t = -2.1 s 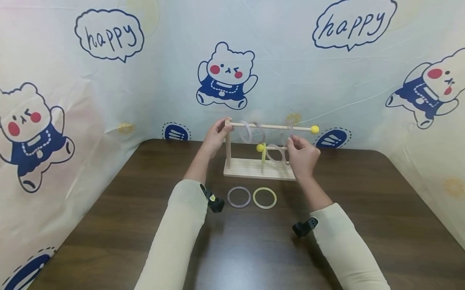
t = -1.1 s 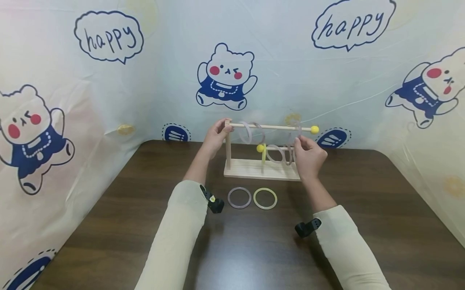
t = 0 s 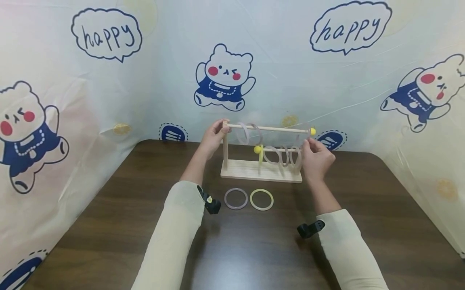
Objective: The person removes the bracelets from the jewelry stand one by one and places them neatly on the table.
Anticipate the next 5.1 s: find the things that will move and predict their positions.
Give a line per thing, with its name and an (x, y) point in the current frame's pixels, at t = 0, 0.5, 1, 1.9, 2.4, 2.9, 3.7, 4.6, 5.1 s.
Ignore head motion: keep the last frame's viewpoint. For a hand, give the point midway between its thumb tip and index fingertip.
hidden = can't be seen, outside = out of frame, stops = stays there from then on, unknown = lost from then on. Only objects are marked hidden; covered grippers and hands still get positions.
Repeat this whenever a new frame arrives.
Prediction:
translucent lilac bracelet: (304, 138) (307, 139) (314, 142) (291, 155) (283, 153) (278, 158) (277, 175) (283, 188) (285, 193)
right hand: (301, 138) (306, 138) (309, 139) (293, 149) (288, 153) (283, 157) (279, 169) (283, 182) (285, 187)

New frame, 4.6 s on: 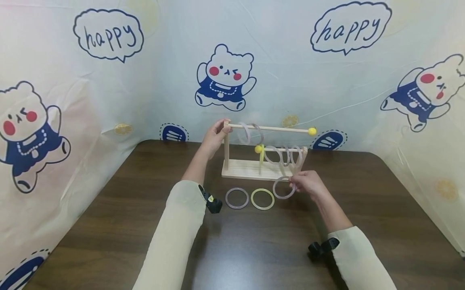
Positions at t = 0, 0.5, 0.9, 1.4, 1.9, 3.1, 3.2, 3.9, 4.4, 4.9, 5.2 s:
translucent lilac bracelet: (284, 188) (286, 193) (287, 196) (288, 198) stops
right hand: (284, 181) (286, 186) (287, 192) (291, 196) (291, 198) (290, 190) (286, 186) (266, 147) (256, 137) (253, 137) (252, 138)

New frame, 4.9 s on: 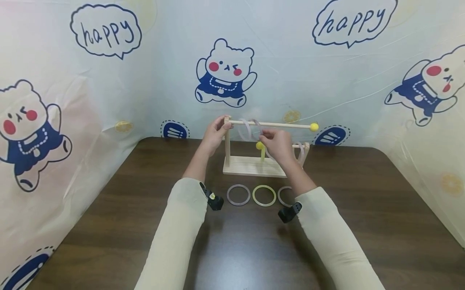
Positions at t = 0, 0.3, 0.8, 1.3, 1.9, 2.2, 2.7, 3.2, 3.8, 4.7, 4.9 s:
translucent lilac bracelet: (254, 130) (253, 130) (253, 130) (254, 131) (258, 129) (260, 129) (264, 128) (267, 127) (271, 128) (280, 128) (282, 128)
right hand: (254, 134) (253, 134) (253, 134) (254, 135) (257, 134) (258, 134) (262, 133) (264, 133) (268, 133) (275, 133) (276, 132)

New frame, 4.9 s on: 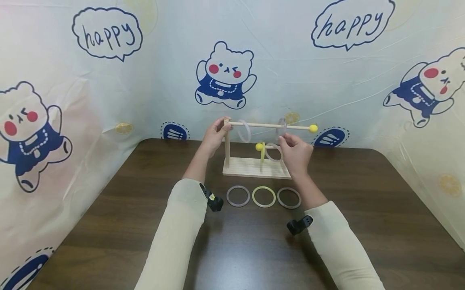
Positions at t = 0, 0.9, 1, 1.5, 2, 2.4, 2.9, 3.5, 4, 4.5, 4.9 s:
translucent lilac bracelet: (281, 130) (287, 131) (288, 131) (290, 132) (293, 132) (294, 132) (298, 132) (303, 132) (308, 133) (312, 133) (314, 135)
right hand: (276, 134) (282, 137) (282, 137) (284, 136) (287, 137) (289, 138) (293, 138) (298, 138) (301, 138) (306, 136) (308, 136)

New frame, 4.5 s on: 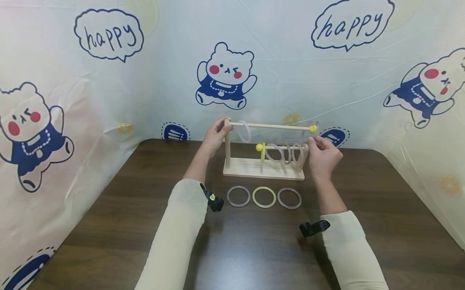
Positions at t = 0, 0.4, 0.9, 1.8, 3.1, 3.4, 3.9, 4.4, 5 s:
translucent lilac bracelet: (312, 134) (314, 136) (317, 140) (320, 143) (319, 149) (317, 155) (317, 162) (314, 178) (316, 194)
right hand: (306, 136) (308, 137) (312, 139) (318, 142) (322, 150) (320, 154) (319, 161) (316, 173) (315, 188)

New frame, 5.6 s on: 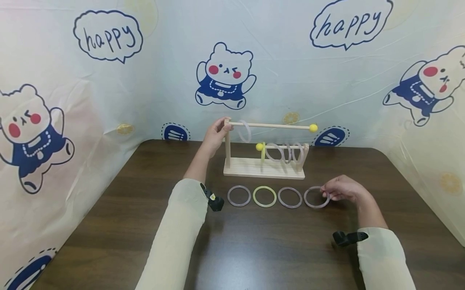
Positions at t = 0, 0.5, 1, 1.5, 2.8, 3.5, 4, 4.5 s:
right hand: (316, 191) (316, 193) (317, 194) (318, 195) (314, 186) (309, 171) (309, 155) (305, 151)

